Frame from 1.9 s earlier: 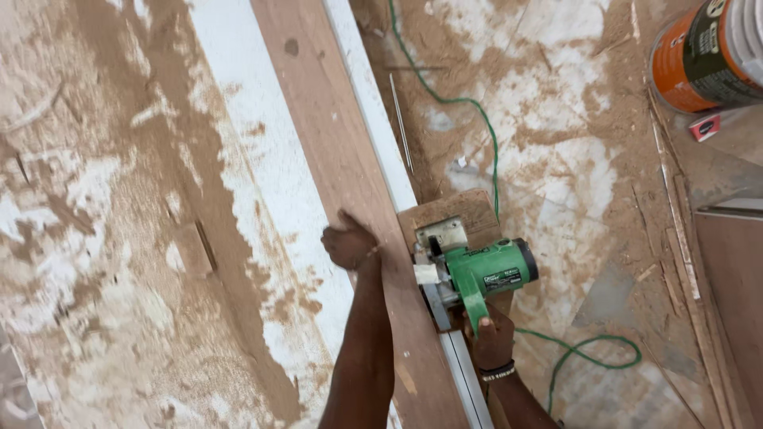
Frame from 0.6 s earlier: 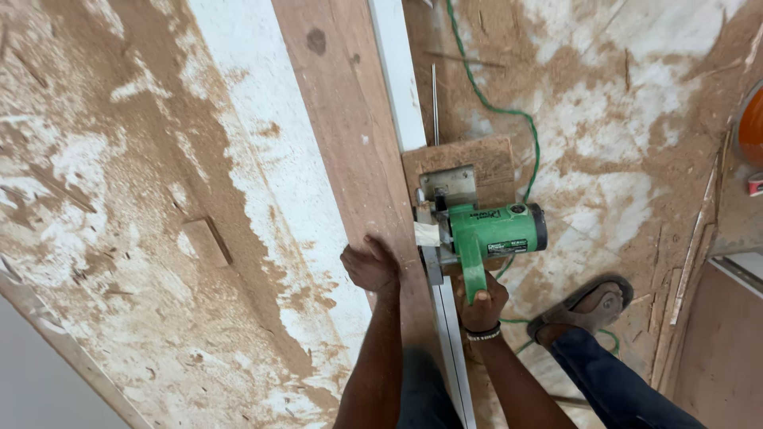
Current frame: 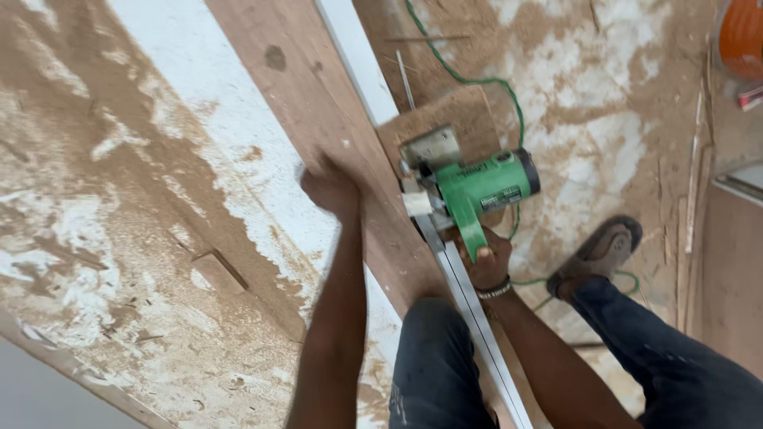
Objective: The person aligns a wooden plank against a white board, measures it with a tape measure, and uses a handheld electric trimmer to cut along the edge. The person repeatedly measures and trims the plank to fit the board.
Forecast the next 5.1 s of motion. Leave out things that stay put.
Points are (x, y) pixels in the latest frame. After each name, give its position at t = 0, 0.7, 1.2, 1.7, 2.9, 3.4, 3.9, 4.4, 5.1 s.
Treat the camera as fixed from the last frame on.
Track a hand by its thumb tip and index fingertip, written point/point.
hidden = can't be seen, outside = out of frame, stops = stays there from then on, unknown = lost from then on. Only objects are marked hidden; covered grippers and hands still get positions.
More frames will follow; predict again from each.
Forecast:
green electric saw with base plate: (459, 185) (414, 60) outside outside outside outside outside outside outside
left hand: (323, 156)/(307, 169) (277, 92)/(276, 118) (277, 84)/(268, 106) (270, 75)/(247, 88) outside outside outside outside (295, 28)/(238, 40)
right hand: (488, 252)/(462, 243) (434, 123)/(417, 138) outside/(361, 12) outside outside unknown

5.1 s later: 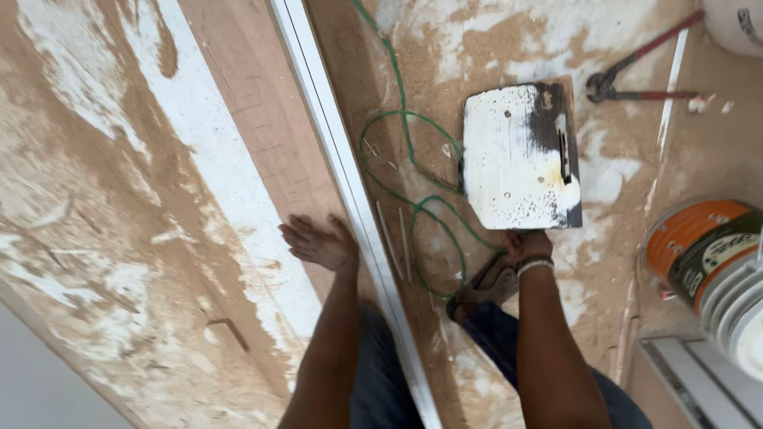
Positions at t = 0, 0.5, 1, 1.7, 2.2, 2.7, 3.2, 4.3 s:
green electric saw with base plate: (522, 157) (551, 181) (556, 281) outside outside outside outside outside
left hand: (330, 210)/(288, 213) (334, 217)/(297, 217) (382, 378)/(366, 363) outside outside outside outside outside
right hand: (544, 216)/(526, 209) (534, 217)/(547, 202) (558, 323)/(576, 300) outside outside outside outside outside

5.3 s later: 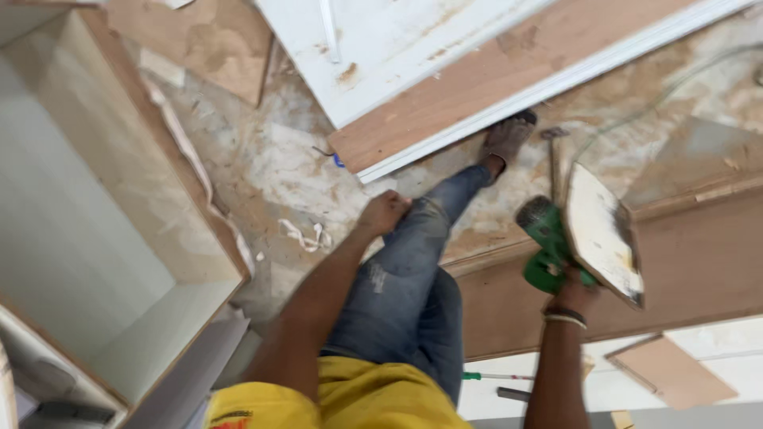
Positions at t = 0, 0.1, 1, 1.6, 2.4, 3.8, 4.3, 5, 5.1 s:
green electric saw with base plate: (584, 238) (549, 252) (460, 213) stops
left hand: (407, 201)/(398, 204) (394, 204)/(388, 206) (384, 212)/(375, 207) (396, 250)/(397, 254) (451, 198)/(427, 177) outside outside unknown
right hand: (565, 259)/(582, 253) (531, 265)/(540, 264) (447, 236)/(454, 238) (413, 275)/(422, 255) (601, 382)/(596, 371) outside outside unknown

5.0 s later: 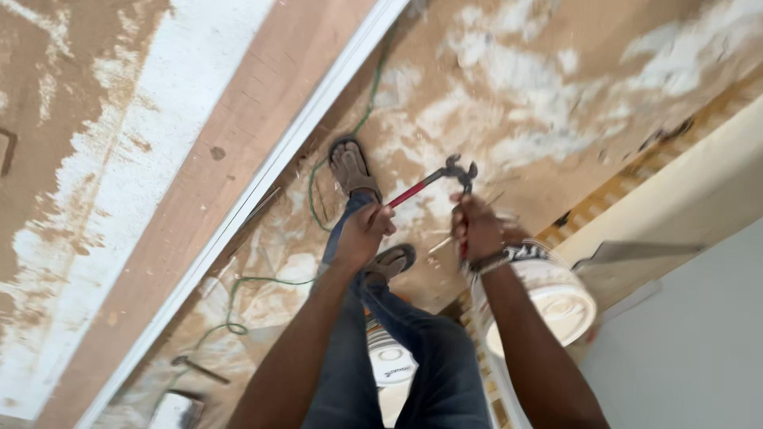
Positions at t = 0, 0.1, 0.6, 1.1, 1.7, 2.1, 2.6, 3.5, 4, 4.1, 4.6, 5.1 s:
red-handled pincers: (444, 186) (444, 146) outside outside outside outside (48, 391) outside outside outside outside outside
left hand: (388, 208)/(392, 214) (395, 175)/(385, 193) outside outside outside (236, 174)/(253, 173) outside outside outside outside outside outside
right hand: (467, 197)/(456, 201) (470, 151)/(456, 156) outside outside (413, 1)/outside outside outside outside outside outside outside outside

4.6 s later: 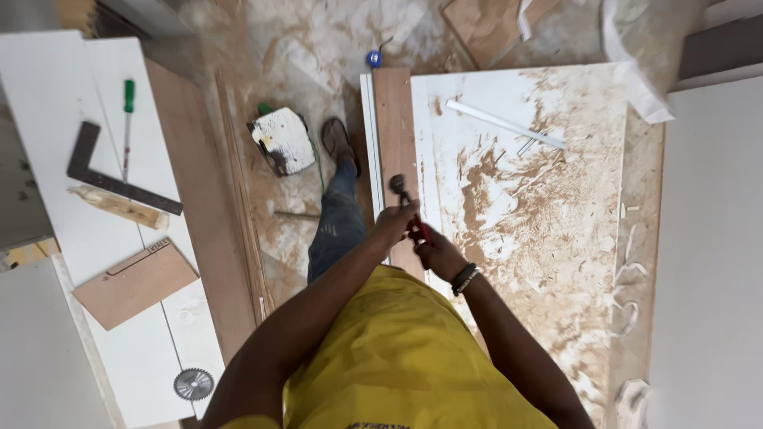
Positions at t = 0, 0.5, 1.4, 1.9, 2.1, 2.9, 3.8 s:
red-handled pincers: (409, 212) (435, 88) (425, 86) (423, 83) (421, 85) (411, 117) outside
left hand: (416, 200)/(417, 221) (423, 80)/(413, 102) (425, 80)/(434, 102) (422, 77)/(434, 99) (424, 82)/(433, 104) (413, 122)/(407, 119) outside
right hand: (418, 245)/(411, 220) (438, 104)/(432, 100) (423, 77)/(422, 85) (425, 76)/(427, 83) (419, 77)/(421, 87) (404, 142)/(409, 143) (382, 22)/outside

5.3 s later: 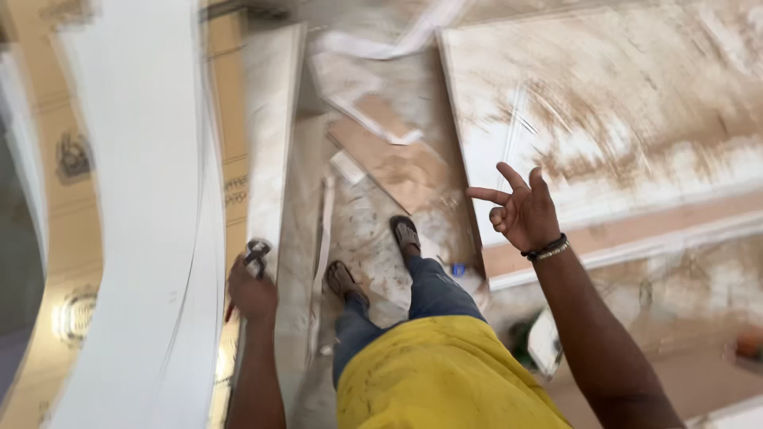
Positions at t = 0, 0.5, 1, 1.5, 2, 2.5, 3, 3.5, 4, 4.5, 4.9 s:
long brown wooden plank: (620, 229) (620, 229) (620, 229) (620, 229) (567, 256) (572, 251) (566, 253) (568, 257) (551, 259) (546, 260) (563, 260)
left hand: (262, 269)/(239, 253) (341, 266)/(331, 247) (497, 332)/(492, 324) (503, 277)/(499, 268) (510, 257)/(506, 244) (513, 252)/(509, 238) (497, 248)/(492, 239) (497, 249)/(491, 241) (498, 249)/(493, 242) (506, 255)/(508, 241) (509, 257)/(516, 242)
right hand: (545, 170)/(498, 163) (590, 397)/(562, 365) (587, 423)/(563, 399) (506, 338)/(502, 329) (511, 282)/(504, 281) (519, 280)/(514, 281) (484, 273)/(475, 266) (488, 268)/(478, 266) (483, 270)/(475, 265) (490, 272)/(487, 269) (491, 274)/(484, 270)

